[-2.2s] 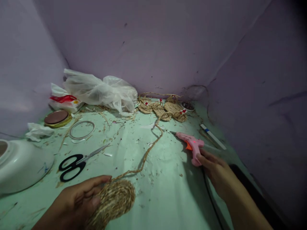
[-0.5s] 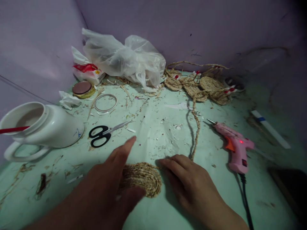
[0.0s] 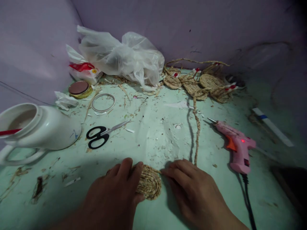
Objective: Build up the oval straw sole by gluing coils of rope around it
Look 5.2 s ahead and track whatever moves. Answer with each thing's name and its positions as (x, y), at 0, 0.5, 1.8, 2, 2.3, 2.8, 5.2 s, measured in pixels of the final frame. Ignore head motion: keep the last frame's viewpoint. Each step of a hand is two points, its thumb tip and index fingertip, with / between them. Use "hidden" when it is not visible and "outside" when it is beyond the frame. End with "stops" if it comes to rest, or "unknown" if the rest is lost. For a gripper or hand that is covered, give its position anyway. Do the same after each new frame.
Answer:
oval coiled straw sole: (144, 181) (145, 181) (143, 179) (143, 179) (142, 179) (151, 205) (149, 175)
braided straw rope: (198, 137) (205, 148) (200, 156) (198, 155) (197, 155) (201, 137) (187, 143)
left hand: (130, 188)/(141, 167) (133, 184)/(141, 166) (139, 182)/(133, 172) unknown
right hand: (176, 182)/(160, 175) (180, 189)/(169, 184) (171, 194)/(166, 204) (171, 197)/(163, 203) (164, 193)/(159, 197) (165, 169)/(158, 166) unknown

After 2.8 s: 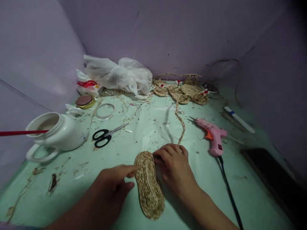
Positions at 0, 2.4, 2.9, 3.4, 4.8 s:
oval coiled straw sole: (149, 185) (147, 165) (144, 167) (145, 165) (144, 185)
braided straw rope: (183, 130) (172, 134) stops
left hand: (131, 179)/(139, 172) (138, 181)/(147, 165) (135, 181)/(141, 158) (136, 184)/(143, 172) (145, 163)/(141, 159)

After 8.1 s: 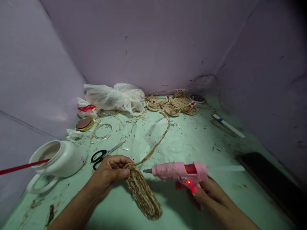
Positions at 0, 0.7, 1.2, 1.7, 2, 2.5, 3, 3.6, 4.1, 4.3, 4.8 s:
oval coiled straw sole: (143, 192) (143, 192) (142, 192) (142, 192) (142, 191) (142, 192) (144, 196) (143, 195) (142, 194) (140, 186) (145, 216)
pink hot glue gun: (185, 175) (184, 177) (185, 179) (186, 182) (186, 182) (188, 185) (189, 183) (187, 184) (187, 184) (197, 160) (199, 144)
left hand: (132, 174)/(133, 166) (133, 173)/(133, 166) (132, 172)/(132, 165) (132, 171)/(133, 164) (132, 172)/(132, 163) (132, 172)/(132, 163) (134, 173)/(135, 165) (134, 174)/(134, 165) (134, 172)/(134, 165) (131, 170)/(130, 164) (130, 194)/(127, 194)
right hand: (190, 186)/(178, 191) (187, 188)/(181, 197) (188, 188)/(185, 199) (189, 190)/(186, 199) (192, 191)/(189, 204) (193, 195)/(189, 206) (192, 193)/(192, 206) (188, 192)/(187, 205) (190, 196)/(185, 206) (197, 165)/(201, 180) (196, 146)/(190, 140)

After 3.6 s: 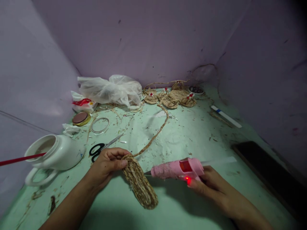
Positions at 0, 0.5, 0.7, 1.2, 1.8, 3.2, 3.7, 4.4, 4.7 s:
oval coiled straw sole: (140, 183) (139, 183) (137, 176) (142, 202) (137, 199) (140, 206) (143, 203) (141, 201) (139, 196)
pink hot glue gun: (182, 171) (182, 172) (194, 150) (207, 133) stops
braided straw rope: (159, 132) (159, 132) (159, 132) (159, 132) (158, 152) (171, 144) (169, 146) (171, 147) (172, 148)
left hand: (130, 164)/(131, 156) (130, 163)/(131, 156) (128, 161)/(127, 155) (128, 184)/(125, 183) (123, 182)/(122, 186) (118, 210)/(135, 190) (125, 209)/(135, 194) (128, 206)/(136, 197) (130, 207)/(137, 199)
right hand: (184, 179)/(183, 191) (185, 182)/(180, 192) (193, 154)/(196, 168) (193, 136)/(187, 130) (168, 145)/(166, 150) (166, 191)/(148, 185) (161, 195)/(144, 187) (150, 190)/(141, 190) (138, 201)/(141, 191)

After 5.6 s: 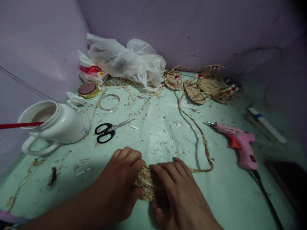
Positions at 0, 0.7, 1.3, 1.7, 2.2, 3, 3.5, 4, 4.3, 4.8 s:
oval coiled straw sole: (148, 183) (155, 188) (154, 186) (157, 187) (162, 189) (162, 187) (155, 186) (157, 180) stops
braided straw rope: (206, 147) (206, 147) (206, 147) (206, 147) (205, 143) (205, 148) (205, 154) (202, 153) stops
left hand: (136, 186)/(143, 177) (149, 197)/(157, 180) (147, 197)/(155, 189) (151, 197)/(159, 188) (155, 203)/(157, 185) (151, 196)/(154, 187) (149, 197)/(155, 191) (150, 191)/(157, 188) (152, 191)/(158, 192) (152, 190)/(157, 193)
right hand: (163, 201)/(149, 170) (165, 198)/(159, 166) (163, 197)/(155, 184) (167, 201)/(161, 190) (190, 170)/(178, 170) (187, 178)/(171, 171) (160, 197)/(155, 192) (155, 195)/(152, 189) stops

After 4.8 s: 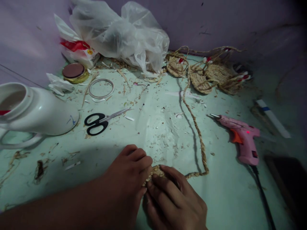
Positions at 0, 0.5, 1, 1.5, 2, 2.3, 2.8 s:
oval coiled straw sole: (153, 174) (153, 174) (146, 180) (145, 181) (145, 181) (143, 182) (151, 183)
left hand: (147, 186)/(152, 188) (147, 185)/(151, 189) (133, 189)/(146, 187) (133, 181)/(141, 186) (130, 188)/(140, 193) (129, 178)/(149, 182) (145, 200)/(151, 181)
right hand: (150, 189)/(147, 184) (152, 189)/(148, 185) (150, 195)/(145, 185) (150, 196)/(146, 186) (152, 197)/(147, 186) (153, 196)/(151, 193) (160, 205)/(156, 201)

